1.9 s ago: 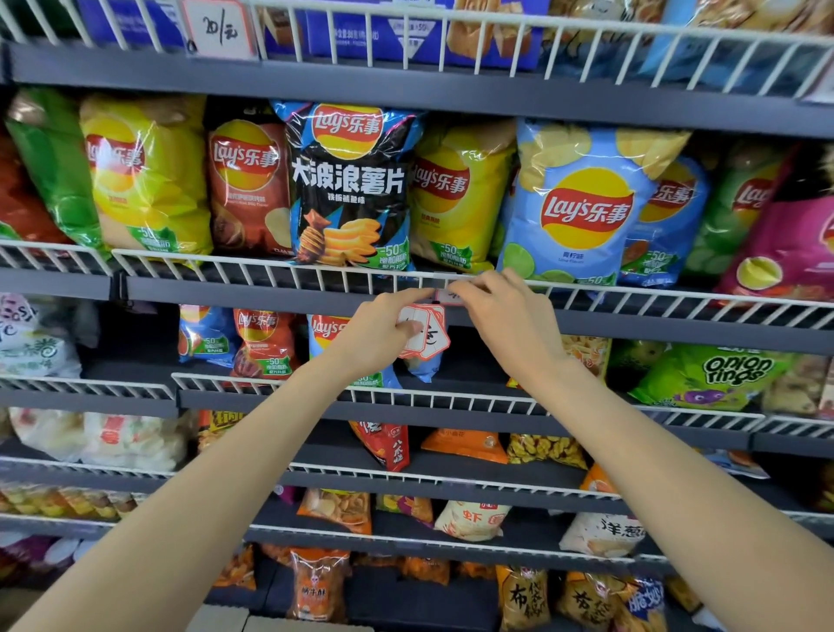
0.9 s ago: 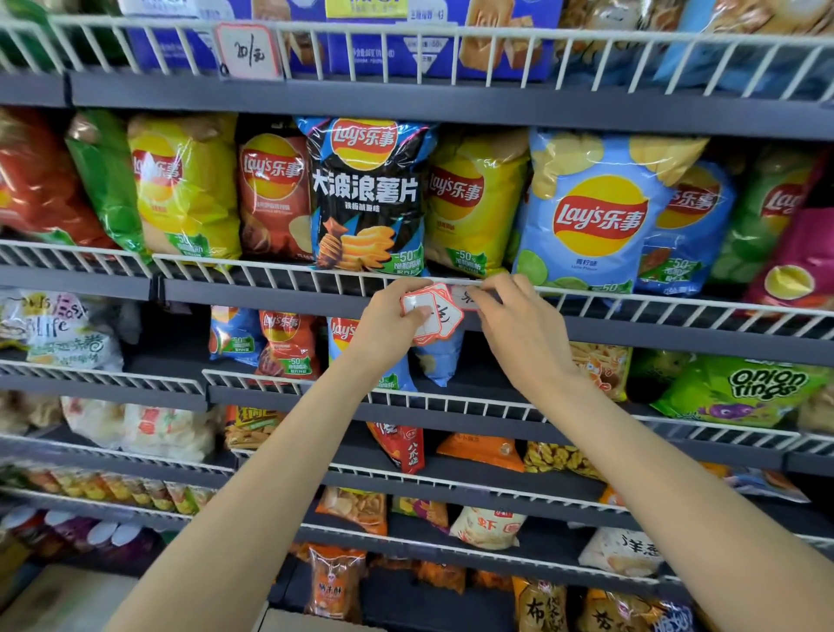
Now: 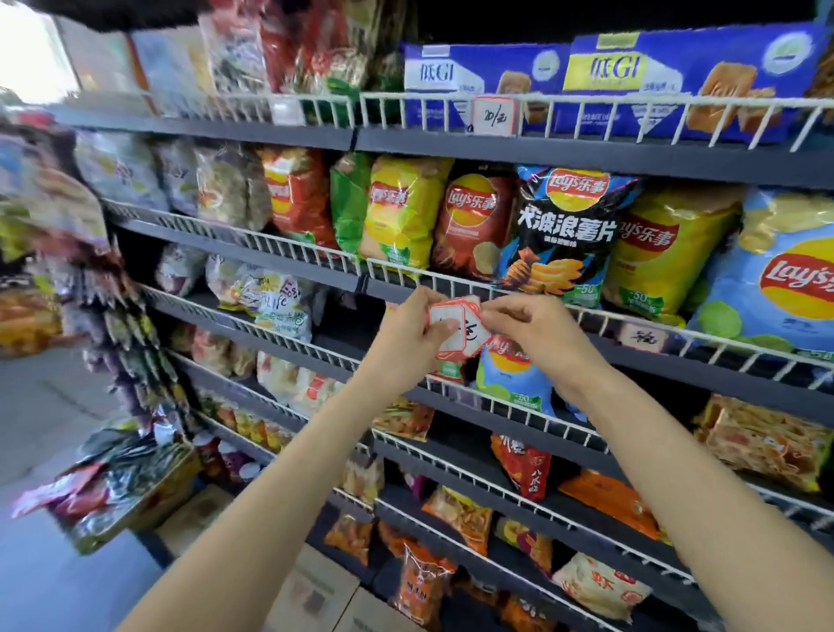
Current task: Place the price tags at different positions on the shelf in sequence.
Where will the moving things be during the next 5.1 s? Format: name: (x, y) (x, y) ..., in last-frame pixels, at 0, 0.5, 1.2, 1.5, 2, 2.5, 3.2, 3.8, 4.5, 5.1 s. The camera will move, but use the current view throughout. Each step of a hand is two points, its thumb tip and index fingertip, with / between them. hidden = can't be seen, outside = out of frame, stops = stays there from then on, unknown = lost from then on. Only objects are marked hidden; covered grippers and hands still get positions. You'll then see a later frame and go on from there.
stack of red-bordered price tags: (457, 328) (238, 293) (190, 250) (200, 247) (218, 248) (205, 246) (197, 252) (199, 254) (198, 250) (180, 235)
left hand: (452, 316)/(447, 309) (227, 279)/(241, 274) (180, 239)/(189, 239) (191, 238)/(204, 227) (208, 240)/(222, 231) (198, 239)/(214, 226) (193, 246)/(207, 231) (196, 245)/(211, 230) (193, 243)/(212, 225) (173, 230)/(184, 221)
right hand: (478, 313)/(466, 312) (237, 278)/(236, 286) (226, 235)/(222, 221) (211, 218)/(214, 220) (223, 218)/(228, 218) (219, 214)/(222, 211) (223, 227)/(214, 220) (236, 242)/(226, 228) (229, 244)/(225, 234) (222, 246)/(222, 236)

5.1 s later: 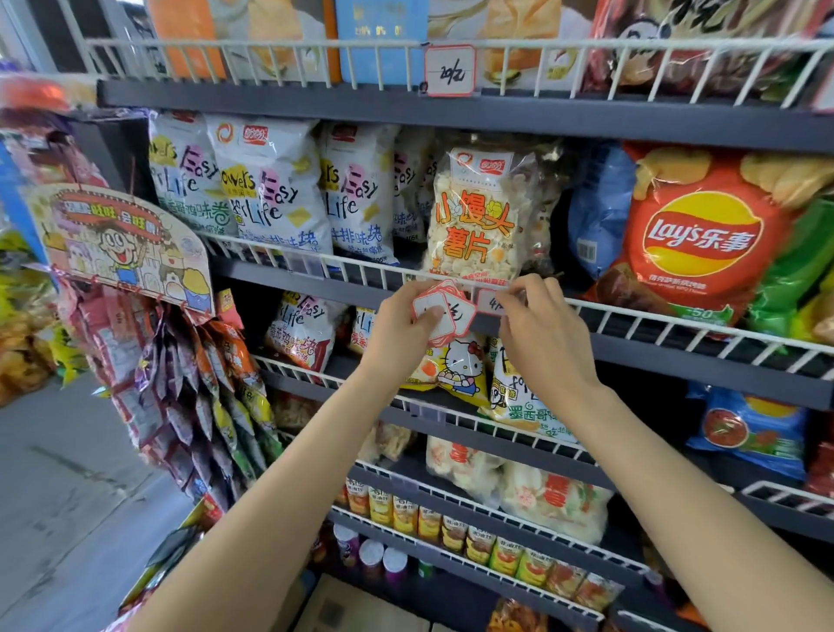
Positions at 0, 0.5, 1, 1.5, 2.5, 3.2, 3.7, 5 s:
stack of red-bordered price tags: (443, 313) (362, 307) (268, 274) (284, 281) (264, 294) (262, 293) (266, 292) (345, 353)
price tag marked 5 yuan: hidden hidden hidden (309, 249) (300, 255) (309, 268) stops
left hand: (437, 306)/(440, 286) (364, 294)/(365, 292) (262, 265)/(275, 254) (274, 274)/(291, 256) (258, 284)/(284, 259) (257, 281)/(281, 256) (260, 281)/(284, 256) (338, 343)/(342, 332)
right hand: (516, 326)/(510, 308) (378, 291)/(374, 279) (279, 259)/(282, 257) (312, 243)/(305, 238) (303, 252)/(299, 241) (336, 285)/(316, 260) (331, 287)/(309, 265) (358, 348)/(355, 340)

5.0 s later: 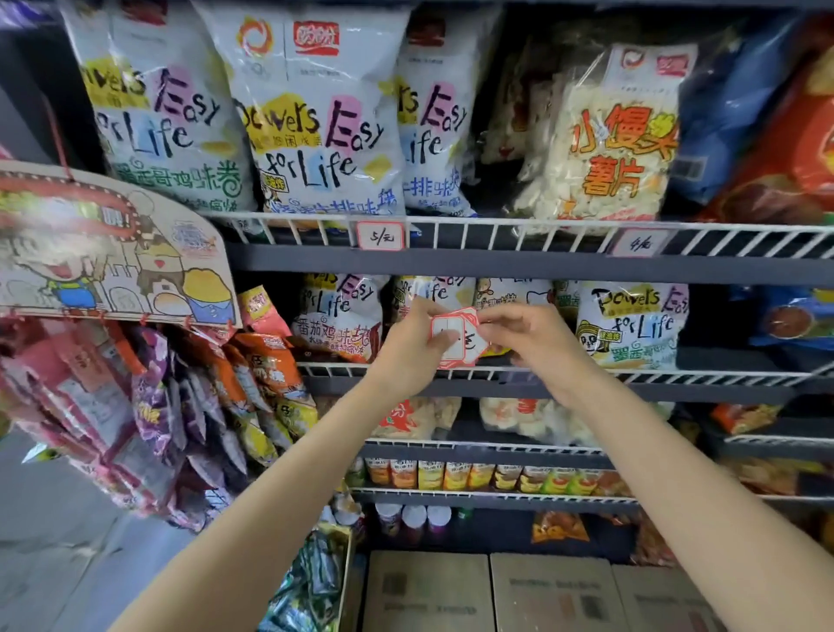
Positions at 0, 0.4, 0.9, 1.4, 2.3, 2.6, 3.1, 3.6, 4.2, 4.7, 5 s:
stack of red-bordered price tags: (457, 337) (506, 382) (515, 402) (519, 403) (503, 414) (503, 414) (503, 411) (501, 396) (529, 389) (694, 397) (827, 394)
price tag marked 3 yuan: hidden hidden (539, 361) (530, 363) (512, 375) (513, 376) (515, 377) (518, 377) stops
left hand: (450, 327)/(440, 313) (503, 372)/(492, 353) (514, 396)/(498, 375) (518, 396)/(500, 372) (500, 406)/(499, 378) (500, 406)/(497, 377) (498, 402)/(498, 372) (499, 388)/(488, 367) (528, 380)/(517, 369) (694, 387)/(672, 371) (821, 385)/(815, 380)
right hand: (480, 329)/(470, 319) (524, 381)/(523, 370) (555, 354)/(548, 352) (549, 357)/(544, 359) (559, 399)/(535, 377) (561, 405)/(541, 382) (564, 407)/(544, 384) (547, 390)/(531, 370) (567, 379)/(544, 373) (724, 396)/(708, 380) outside

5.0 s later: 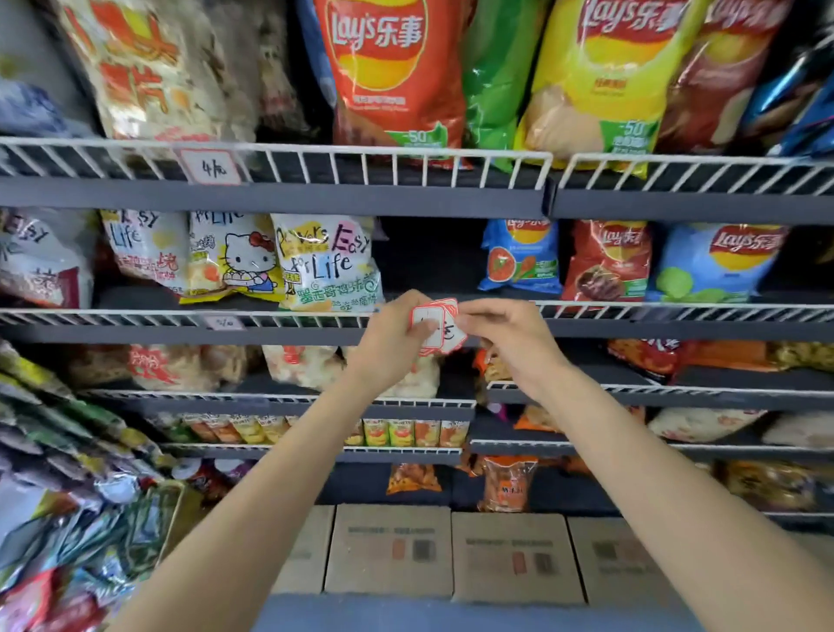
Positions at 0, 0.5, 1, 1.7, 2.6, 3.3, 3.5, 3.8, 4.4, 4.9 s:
stack of red-bordered price tags: (439, 327) (588, 343) (660, 336) (666, 344) (646, 360) (643, 354) (643, 353) (641, 349) (700, 325) outside
red-bordered handwritten price tag: hidden hidden (706, 322) (703, 307) (650, 314) (647, 314) (646, 314) (647, 314) (659, 313) (669, 313)
left hand: (430, 318)/(433, 314) (580, 333)/(576, 323) (659, 329)/(637, 317) (665, 335)/(636, 305) (641, 349)/(640, 311) (636, 345)/(634, 310) (638, 341)/(634, 309) (638, 337)/(633, 306) (704, 317)/(683, 305) outside
right hand: (457, 323)/(450, 311) (619, 332)/(617, 327) (736, 311)/(732, 319) (729, 298)/(715, 296) (693, 337)/(678, 320) (698, 350)/(687, 326) (695, 353)/(679, 326) (698, 359)/(680, 323) (755, 311)/(723, 306) outside

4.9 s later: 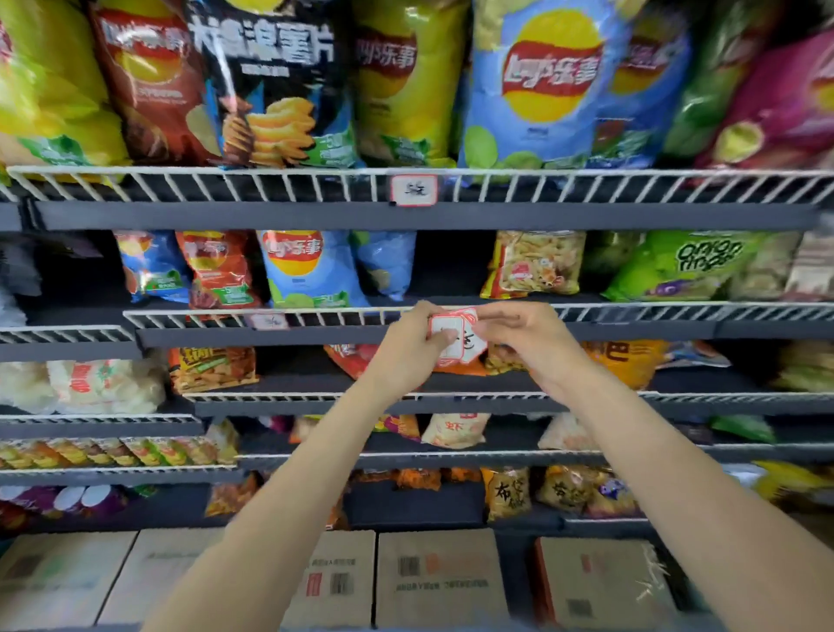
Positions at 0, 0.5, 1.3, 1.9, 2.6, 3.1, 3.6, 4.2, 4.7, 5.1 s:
stack of red-bordered price tags: (456, 336) (585, 324) (624, 335) (602, 355) (596, 352) (596, 339) (599, 314) (727, 316) outside outside
price tag marked 4 yuan: hidden hidden (648, 300) (615, 313) (610, 317) (609, 315) (615, 315) (621, 314) stops
left hand: (451, 327)/(445, 318) (582, 308)/(576, 301) (621, 331)/(615, 330) (597, 344)/(595, 314) (590, 341)/(591, 311) (594, 333)/(586, 308) (597, 312)/(591, 299) (722, 310)/(722, 301) outside outside
right hand: (472, 327)/(466, 315) (603, 317)/(604, 303) (671, 290)/(660, 288) (635, 300)/(627, 300) (659, 339)/(642, 314) (640, 333)/(637, 322) (646, 333)/(636, 313) (749, 301)/(744, 302) outside outside

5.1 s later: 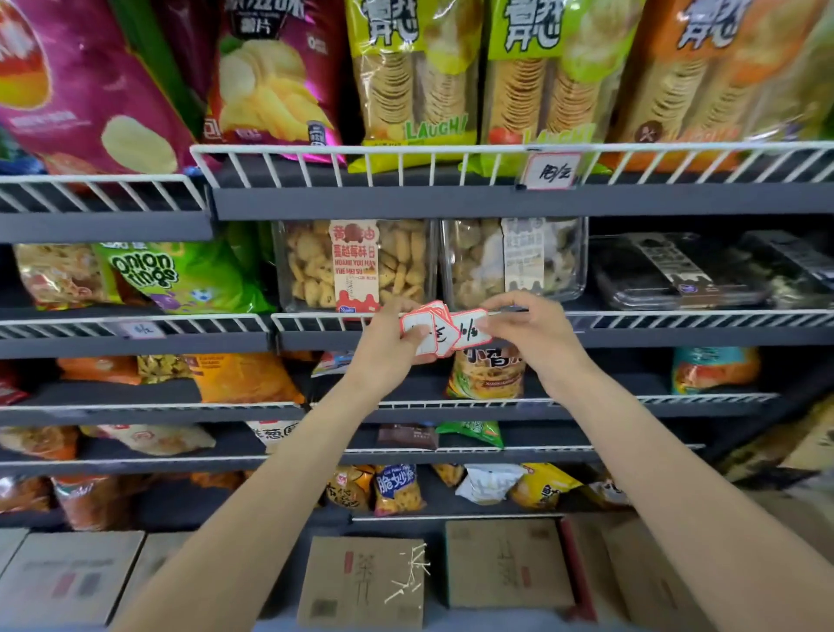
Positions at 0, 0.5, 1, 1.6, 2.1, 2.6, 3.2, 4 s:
stack of red-bordered price tags: (429, 331) (504, 360) (553, 348) (564, 353) (551, 371) (550, 372) (555, 357) (557, 384)
price tag marked 10 yuan: (470, 328) (577, 319) (607, 343) (601, 314) (564, 321) (561, 325) (561, 324) (568, 324)
left hand: (421, 328)/(421, 316) (498, 353)/(496, 336) (543, 344)/(537, 332) (560, 351)/(548, 327) (539, 360)/(548, 324) (540, 361)/(547, 325) (548, 348)/(544, 313) (554, 378)/(541, 367)
right hand: (477, 323)/(481, 309) (592, 318)/(588, 313) (624, 340)/(623, 339) (625, 309)/(610, 297) (610, 337)/(596, 324) (619, 356)/(596, 334) (606, 365)/(588, 336) (583, 375)/(570, 366)

